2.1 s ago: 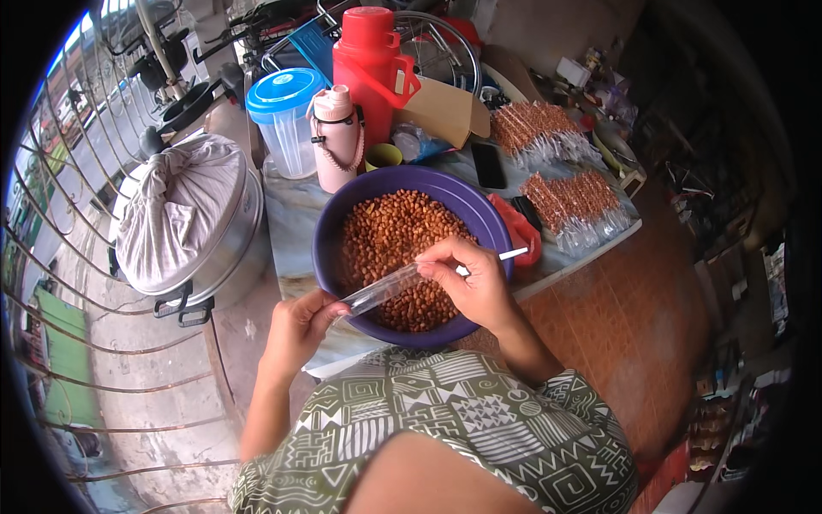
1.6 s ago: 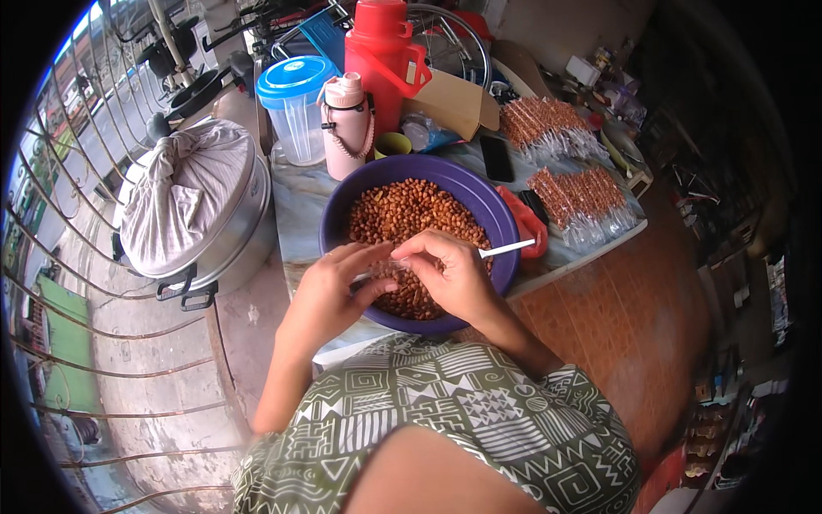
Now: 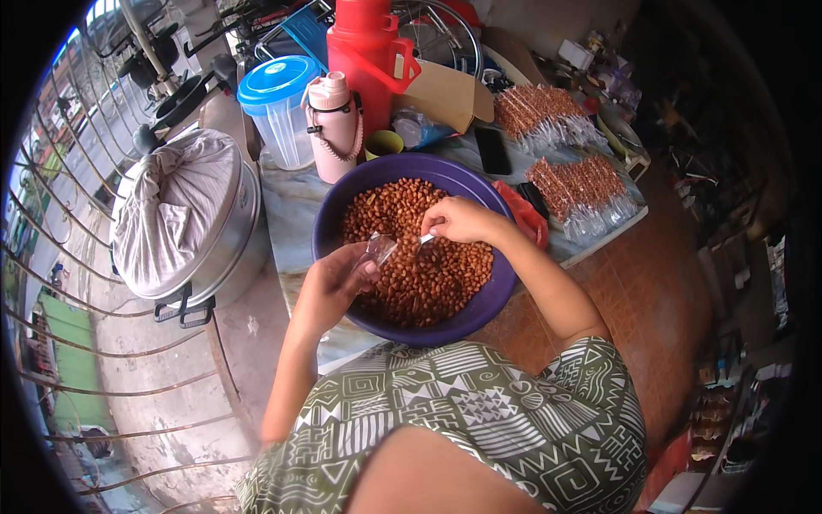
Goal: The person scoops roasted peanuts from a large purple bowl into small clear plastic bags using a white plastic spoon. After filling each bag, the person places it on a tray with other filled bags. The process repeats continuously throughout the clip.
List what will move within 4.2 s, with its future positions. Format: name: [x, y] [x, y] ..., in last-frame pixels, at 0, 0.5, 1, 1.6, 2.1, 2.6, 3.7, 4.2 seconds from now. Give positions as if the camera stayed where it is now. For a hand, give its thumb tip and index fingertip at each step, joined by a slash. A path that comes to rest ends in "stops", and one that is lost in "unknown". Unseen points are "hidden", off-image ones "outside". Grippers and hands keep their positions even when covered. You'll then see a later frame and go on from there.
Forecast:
white plastic spoon: [429, 236] [449, 197] [444, 198] [438, 194] [433, 195] [423, 190] [460, 202] [449, 201]
narrow clear plastic bag: [372, 257] [385, 257] [388, 253] [389, 257] [389, 259] [385, 248] [395, 258] [399, 257]
left hand: [373, 262]/[378, 248] [384, 258]/[394, 245] [388, 252]/[395, 234] [397, 248]/[400, 225] [400, 246]/[401, 223] [400, 249]/[389, 199] [401, 258]/[409, 259] [406, 263]/[407, 235]
right hand: [431, 233]/[425, 232] [459, 202]/[453, 194] [456, 201]/[448, 194] [453, 194]/[446, 187] [447, 194]/[440, 187] [445, 183]/[441, 177] [471, 206]/[465, 199] [463, 202]/[457, 195]

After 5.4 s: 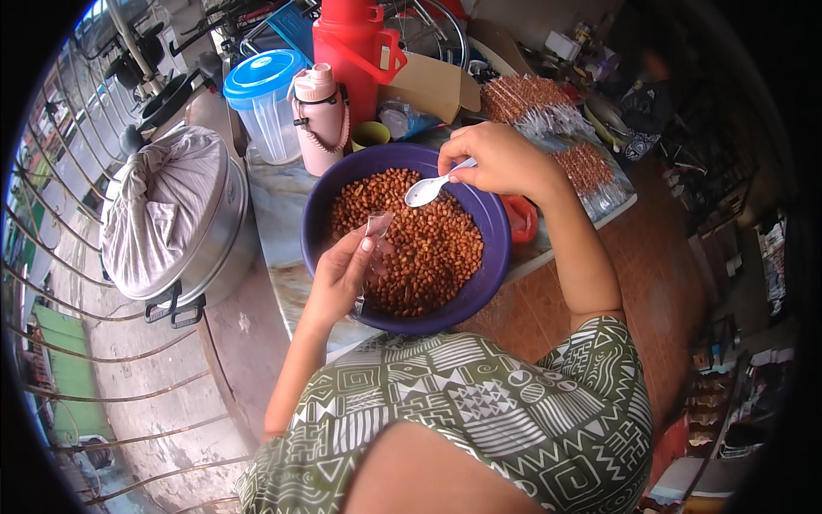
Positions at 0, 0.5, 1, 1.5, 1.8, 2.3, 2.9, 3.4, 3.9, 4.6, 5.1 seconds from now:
white plastic spoon: [441, 181] [407, 238] [441, 177] [436, 179] [436, 180] [427, 182] [412, 180] [430, 167] [413, 250] [449, 175] [443, 175]
narrow clear plastic bag: [372, 248] [367, 239] [382, 240] [392, 239] [391, 240] [386, 248] [379, 241] [377, 236] [383, 235] [400, 234] [396, 233]
left hand: [371, 240]/[382, 220] [365, 242]/[379, 220] [379, 238]/[395, 227] [387, 241]/[399, 225] [386, 238]/[399, 223] [382, 233]/[395, 217] [394, 245]/[387, 205] [390, 243]/[389, 210] [378, 239]/[389, 219] [397, 243]/[406, 238] [395, 243]/[403, 231]
right hand: [454, 184]/[446, 176] [415, 237]/[410, 233] [454, 178]/[446, 173] [451, 177]/[441, 169] [453, 178]/[446, 172] [441, 180]/[431, 173] [432, 171]/[427, 166] [450, 167]/[445, 159] [417, 251]/[412, 247] [463, 174]/[456, 168] [458, 174]/[451, 165]

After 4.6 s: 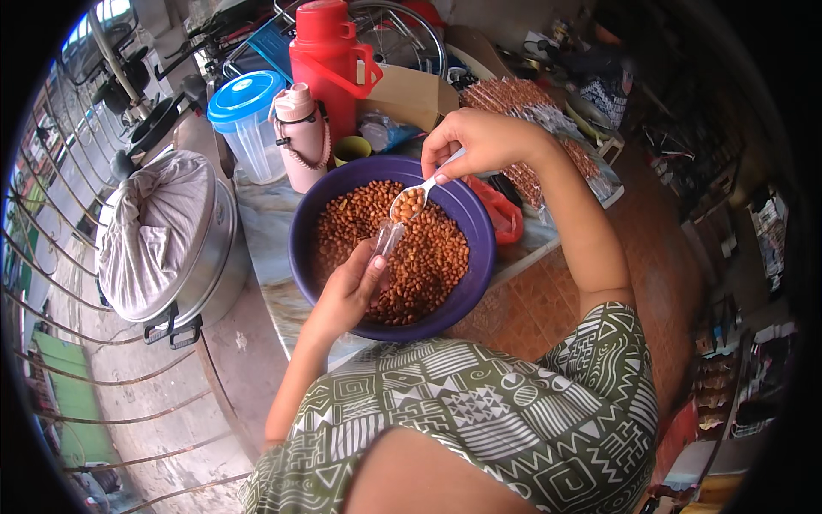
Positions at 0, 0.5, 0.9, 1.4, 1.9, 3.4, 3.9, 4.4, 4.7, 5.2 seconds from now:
white plastic spoon: [428, 185] [421, 186] [418, 190] [427, 176] [383, 277] [422, 182] [426, 162] [401, 258] [409, 233] [429, 171]
narrow clear plastic bag: [384, 247] [380, 246] [383, 242] [365, 243] [364, 243] [384, 239] [369, 240] [335, 247] [361, 238] [381, 237]
left hand: [381, 255]/[391, 250] [379, 255]/[388, 243] [381, 255]/[385, 236] [366, 257]/[368, 226] [361, 254]/[365, 223] [386, 253]/[385, 227] [371, 255]/[367, 219] [338, 261]/[335, 217] [360, 251]/[362, 217] [382, 248]/[384, 222]
right hand: [441, 183]/[434, 177] [436, 183]/[429, 175] [433, 185]/[424, 177] [447, 177]/[439, 167] [390, 277]/[384, 272] [439, 178]/[430, 171] [444, 166]/[438, 155] [411, 255]/[404, 254] [420, 230]/[413, 227] [443, 168]/[434, 163]

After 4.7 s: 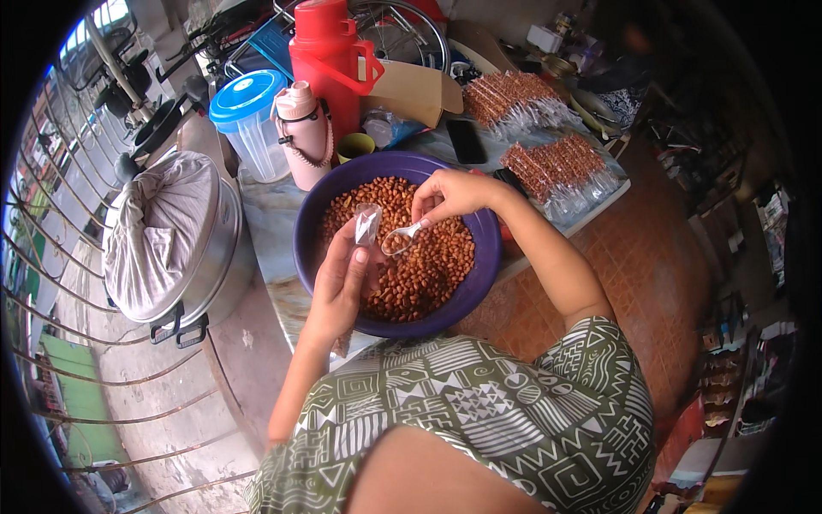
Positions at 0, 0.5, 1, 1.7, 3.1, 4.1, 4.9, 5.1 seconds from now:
white plastic spoon: [414, 229] [433, 167] [424, 169] [427, 172] [442, 186] [447, 234] [436, 210] [432, 203]
narrow clear plastic bag: [365, 235] [385, 234] [387, 233] [357, 247] [373, 248] [309, 298] [374, 275] [379, 270]
left hand: [363, 248]/[365, 214] [386, 245]/[388, 218] [388, 246]/[387, 219] [357, 256]/[359, 219] [368, 254]/[375, 226] [325, 299]/[303, 264] [373, 269]/[381, 275] [370, 260]/[387, 265]
right hand: [424, 226]/[417, 223] [446, 164]/[437, 158] [438, 167]/[429, 161] [442, 168]/[435, 160] [454, 185]/[446, 178] [458, 232]/[451, 227] [448, 209]/[440, 204] [447, 201]/[438, 194]

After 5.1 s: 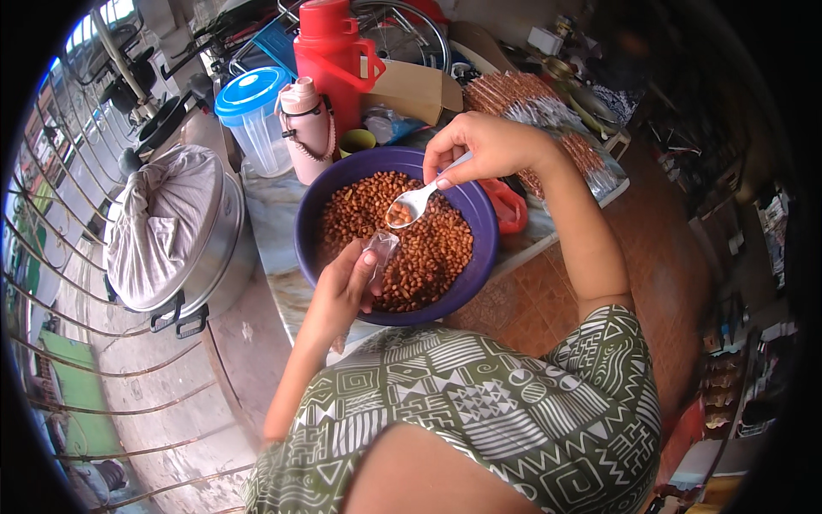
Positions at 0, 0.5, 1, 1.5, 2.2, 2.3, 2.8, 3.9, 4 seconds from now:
white plastic spoon: [429, 190] [411, 185] [396, 187] [417, 184] [441, 247] [442, 250] hidden [469, 263] [469, 263]
narrow clear plastic bag: [378, 258] [374, 251] [367, 251] [343, 292] [285, 278] [285, 291] [397, 270] [533, 172] [531, 174]
left hand: [369, 247]/[386, 254] [366, 240]/[386, 241] [364, 239]/[381, 234] [341, 246]/[357, 237] [247, 233]/[259, 234] [222, 222]/[232, 222] [371, 156]/[386, 172] [430, 291]/[419, 277] [425, 300]/[414, 285]
right hand: [444, 190]/[436, 184] [429, 180]/[422, 173] [416, 178]/[404, 172] [440, 179]/[432, 171] [459, 236]/[450, 236] [459, 248]/[453, 247] [419, 258]/[409, 230] [542, 176]/[542, 178] [541, 181]/[541, 183]

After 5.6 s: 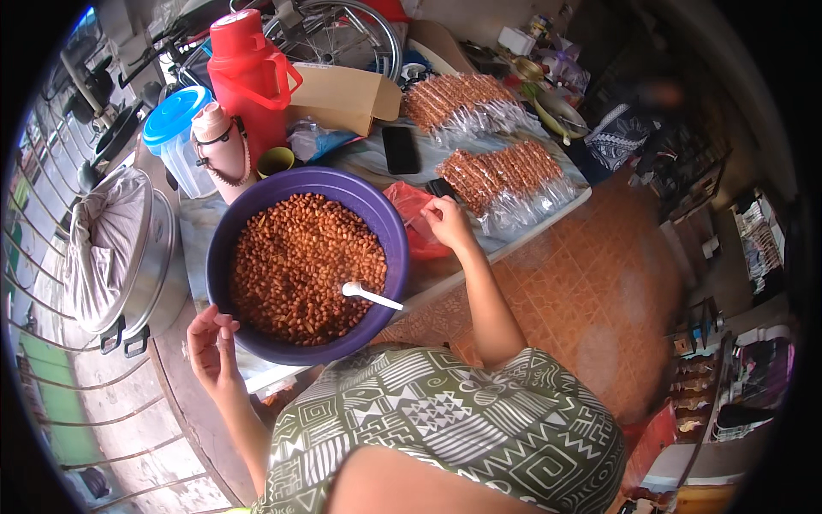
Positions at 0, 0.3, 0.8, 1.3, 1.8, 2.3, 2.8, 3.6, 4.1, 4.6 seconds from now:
narrow clear plastic bag: [423, 215] [438, 194] [359, 265] [274, 313] [356, 271] [360, 286] [357, 273] [343, 269] [296, 321] [295, 327]
left hand: [225, 328]/[213, 309] [291, 330]/[256, 289] [362, 271]/[379, 248] [293, 318]/[337, 290] [368, 292]/[386, 306] [371, 307]/[387, 320] [328, 305]/[321, 311] [274, 317]/[275, 319] [181, 373]/[163, 336] [301, 336]/[305, 331]
right hand: [420, 213]/[426, 211] [449, 186]/[443, 188] [380, 299]/[385, 286] [449, 265]/[439, 232] [416, 265]/[371, 201] [369, 270]/[333, 220] [396, 234]/[399, 229] [412, 214]/[412, 208] [336, 275]/[329, 268] [463, 125]/[479, 71]

